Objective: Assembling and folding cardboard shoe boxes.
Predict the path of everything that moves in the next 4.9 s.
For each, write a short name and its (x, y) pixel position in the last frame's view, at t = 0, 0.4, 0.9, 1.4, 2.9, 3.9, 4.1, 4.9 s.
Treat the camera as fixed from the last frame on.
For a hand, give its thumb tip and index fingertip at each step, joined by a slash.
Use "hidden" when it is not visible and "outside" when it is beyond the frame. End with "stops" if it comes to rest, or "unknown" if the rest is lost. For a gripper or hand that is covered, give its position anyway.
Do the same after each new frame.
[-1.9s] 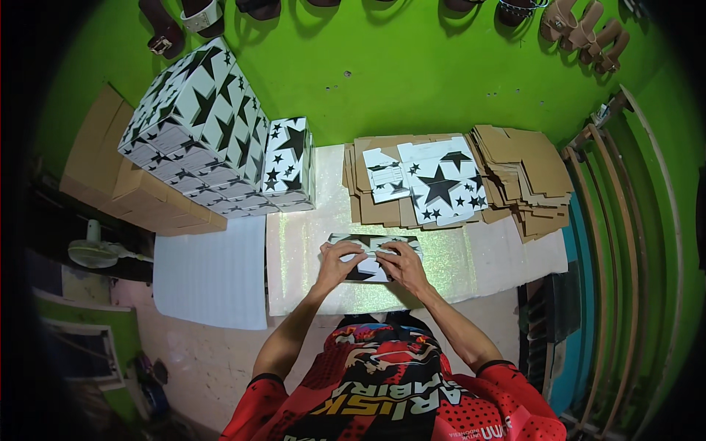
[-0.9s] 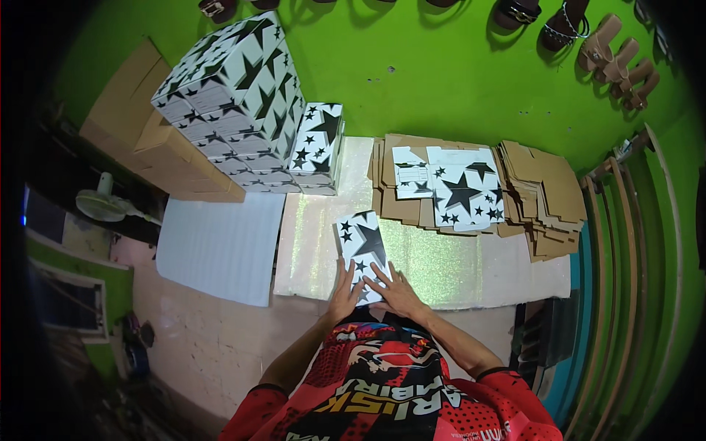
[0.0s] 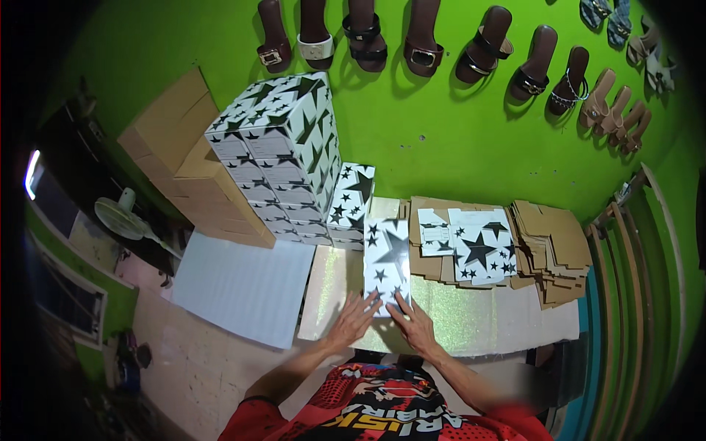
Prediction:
white shoe box with black stars: (387, 265) (359, 183) (351, 178) stops
white shoe box with black stars: (471, 244) (471, 244) (471, 244) (471, 244) (471, 244) (458, 278) (459, 278) (457, 290)
left hand: (371, 319)/(382, 300) (344, 236)/(352, 216) (336, 237)/(344, 208) (338, 240)/(338, 207) (324, 253)/(331, 220) (426, 334)/(438, 308) (432, 344)/(440, 319) (432, 338)/(438, 319)
right hand: (397, 321)/(387, 304) (364, 235)/(359, 217) (359, 224)/(350, 206) (356, 230)/(365, 206) (379, 211)/(379, 209) (444, 284)/(457, 251) (449, 279)/(456, 249) (463, 271)/(462, 264)

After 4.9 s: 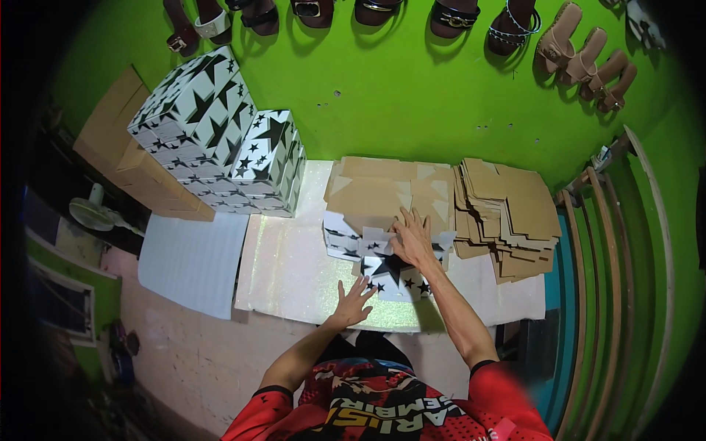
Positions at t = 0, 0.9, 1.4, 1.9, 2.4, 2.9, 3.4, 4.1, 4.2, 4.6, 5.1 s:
white shoe box with black stars: (389, 258) (303, 245) (297, 284) (309, 276) (307, 281) (302, 287) (309, 280) stops
left hand: (371, 308)/(377, 287) (274, 220)/(271, 217) (280, 253)/(277, 248) (288, 255)/(289, 235) (294, 260)/(293, 231) (286, 272)/(285, 247) (288, 267)/(288, 247) (284, 278)/(282, 259) (285, 276)/(283, 257) (284, 275)/(281, 256) (281, 268)/(279, 251)
right hand: (398, 236)/(397, 229) (316, 281)/(308, 273) (293, 326)/(288, 311) (330, 304)/(317, 290) (304, 322)/(295, 298) (312, 299)/(322, 263) (322, 295)/(336, 256) unknown

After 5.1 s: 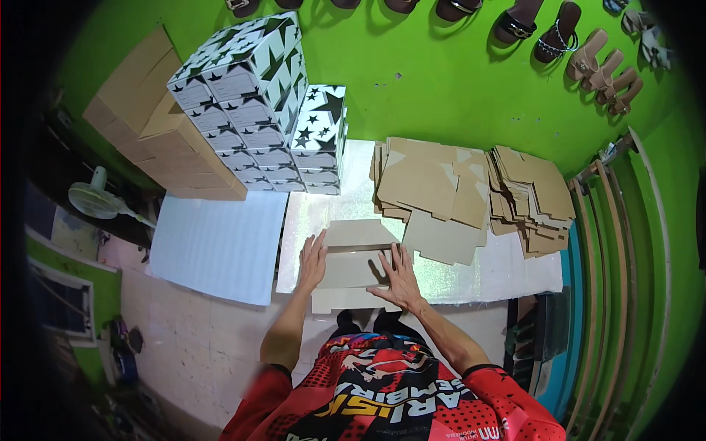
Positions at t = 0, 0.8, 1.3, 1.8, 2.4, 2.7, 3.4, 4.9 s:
white shoe box with black stars: (357, 263) (352, 266) (352, 263) (355, 269) (357, 265) (357, 264) (356, 250) (354, 248)
left hand: (326, 247)/(322, 230) (335, 270)/(316, 244) (332, 267)/(318, 243) (295, 287)/(273, 274) (328, 323)/(325, 304) (334, 320)/(335, 300) (338, 264)/(329, 240) unknown
right hand: (370, 289)/(381, 252) (363, 290)/(378, 243) (371, 295)/(372, 252) (416, 283)/(432, 265) (386, 319)/(382, 301) (384, 314)/(382, 294) (371, 269)/(376, 244) (389, 273)/(414, 251)

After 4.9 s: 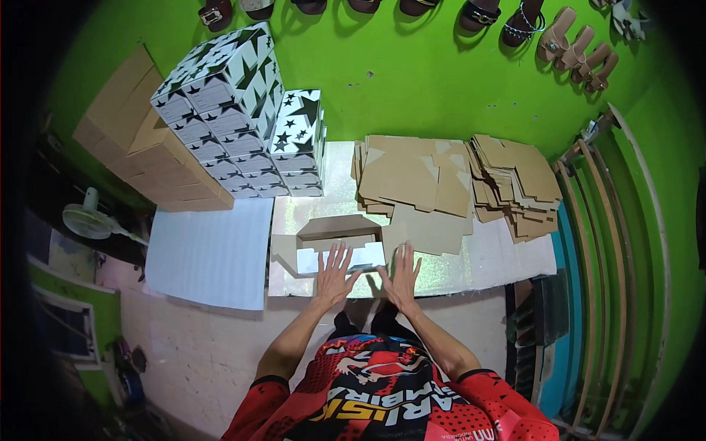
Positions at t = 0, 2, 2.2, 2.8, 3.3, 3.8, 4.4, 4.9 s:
right hand: (376, 268)/(399, 245) (347, 275)/(351, 246) (325, 272)/(327, 246) (323, 269)/(329, 244) (326, 269)/(330, 242) (353, 238)/(354, 224) (349, 244)/(353, 238) (345, 243)/(349, 222)

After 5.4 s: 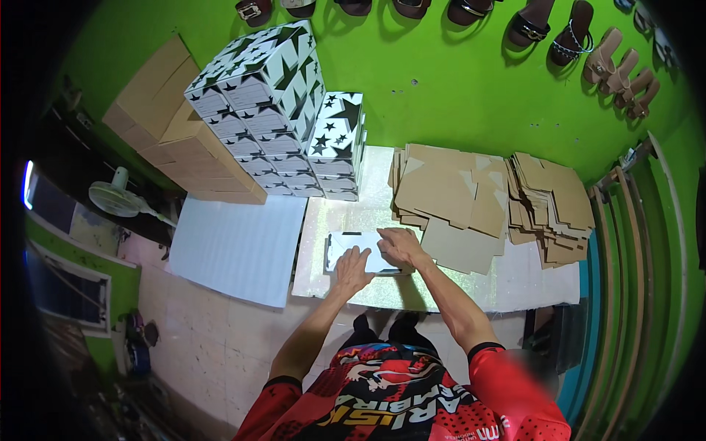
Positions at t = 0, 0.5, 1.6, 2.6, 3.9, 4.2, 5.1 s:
white shoe box with black stars: (367, 252) (367, 254) (361, 268) (362, 270) (360, 269) (360, 269) (364, 263)
left hand: (372, 276)/(368, 252) (343, 285)/(346, 230) (318, 283)/(310, 263) (320, 284)/(320, 274) (326, 296)/(324, 278) (327, 290)/(321, 272) (330, 284)/(324, 266)
right hand: (379, 244)/(379, 231) (388, 285)/(380, 237) (411, 274)/(417, 259) (411, 281)/(409, 274) (399, 292)/(401, 282) (388, 291)/(391, 275) (402, 257)/(412, 245)

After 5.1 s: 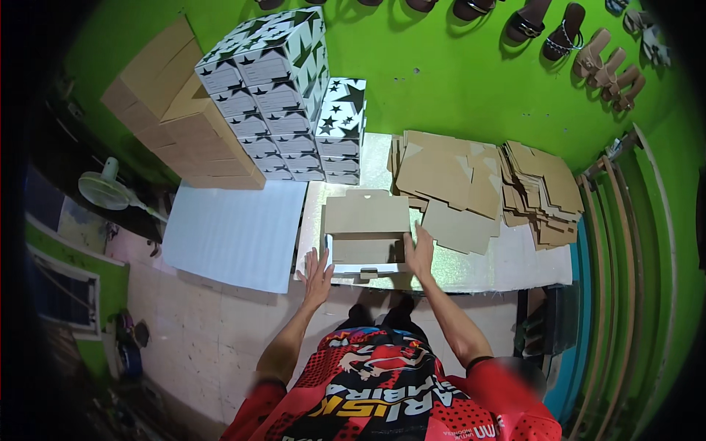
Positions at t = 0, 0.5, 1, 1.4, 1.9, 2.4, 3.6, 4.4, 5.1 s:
left hand: (333, 267)/(326, 250) (334, 266)/(326, 250) (330, 280)/(321, 252) (347, 284)/(353, 258) (351, 288)/(353, 259) (352, 283)/(353, 258) (353, 277)/(354, 253) (354, 235)/(351, 225) (351, 257)/(352, 222)
right hand: (405, 237)/(414, 226) (414, 236)/(413, 225) (395, 274)/(400, 250) (390, 283)/(386, 267) (394, 280)/(389, 273) (385, 281)/(385, 258) (391, 274)/(386, 250) (386, 239)/(389, 228) (386, 241)/(392, 230)

